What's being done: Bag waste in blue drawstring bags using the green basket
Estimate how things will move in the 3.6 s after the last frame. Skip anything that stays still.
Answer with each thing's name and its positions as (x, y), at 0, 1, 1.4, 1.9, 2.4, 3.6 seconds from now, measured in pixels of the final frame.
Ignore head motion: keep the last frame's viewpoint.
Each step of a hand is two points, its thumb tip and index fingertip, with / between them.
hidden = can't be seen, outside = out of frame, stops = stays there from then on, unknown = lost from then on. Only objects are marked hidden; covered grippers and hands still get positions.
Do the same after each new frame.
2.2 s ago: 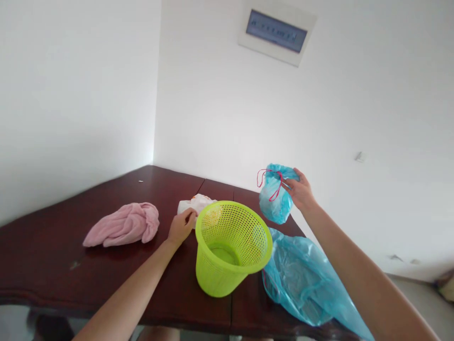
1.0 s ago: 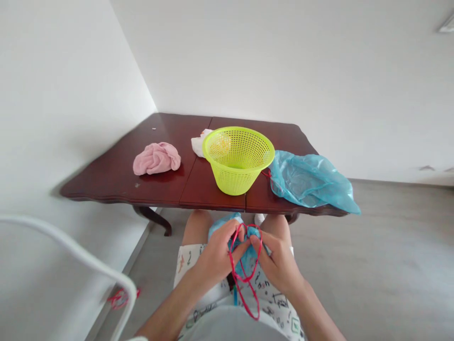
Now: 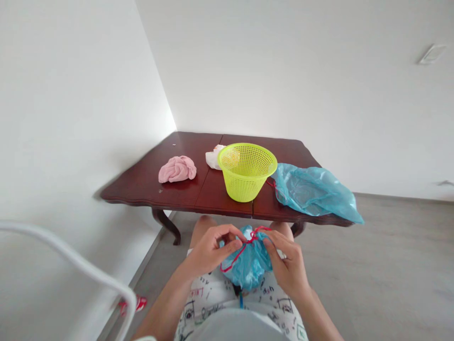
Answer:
blue drawstring bag: (247, 260) (249, 273) (242, 291) (245, 287) (244, 306) (264, 331)
left hand: (243, 241)/(243, 242) (236, 231)/(235, 240) (242, 254)/(231, 263) (236, 255)/(218, 258) (229, 262)/(227, 267) (251, 289)/(239, 277)
right hand: (263, 241)/(253, 233) (272, 241)/(267, 247) (253, 255)/(256, 258) (299, 238)/(296, 240) (350, 245)/(326, 262) outside/(338, 263)

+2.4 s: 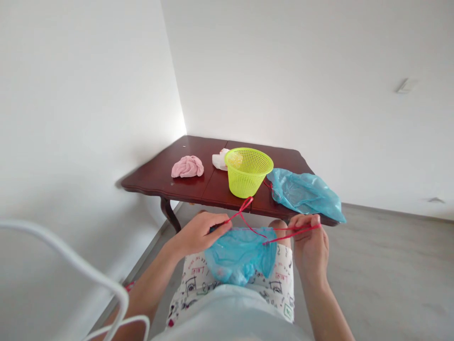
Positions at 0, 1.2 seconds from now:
blue drawstring bag: (241, 254) (254, 259)
left hand: (232, 227)/(230, 233) (246, 251)/(238, 245)
right hand: (315, 215)/(300, 229) (316, 223)/(293, 202)

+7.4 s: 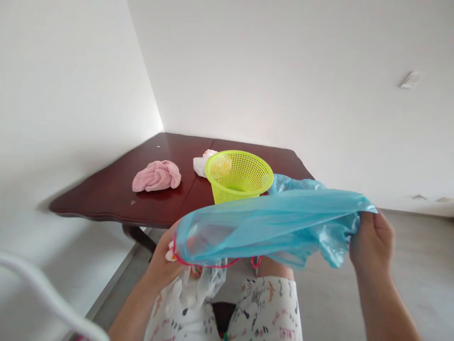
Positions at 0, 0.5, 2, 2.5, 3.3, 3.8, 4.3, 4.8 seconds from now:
blue drawstring bag: (277, 227) (318, 202) (315, 202) (312, 204) (312, 206) (312, 206) (312, 204) (306, 201)
crumpled white and orange plastic bag: (195, 279) (188, 280) (170, 249) (207, 190) (237, 143) (240, 148) stops
left hand: (202, 244)/(198, 233) (196, 245)/(198, 242) (161, 217)/(169, 227) unknown

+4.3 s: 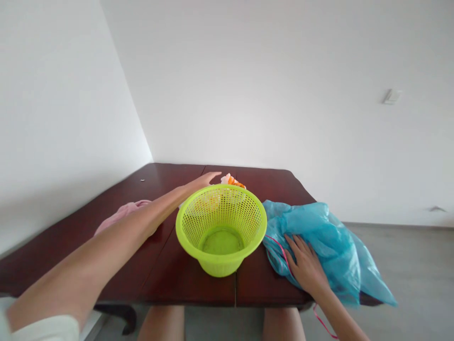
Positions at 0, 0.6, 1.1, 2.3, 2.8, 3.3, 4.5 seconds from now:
blue drawstring bag: (323, 242) (314, 242) (294, 219) (296, 230) (295, 242) stops
blue drawstring bag: (275, 232) (275, 232) (275, 232) hidden hidden outside outside
right hand: (286, 251)/(285, 237) (297, 241)/(291, 230) (297, 178)/(296, 173) (281, 226)/(279, 217) unknown

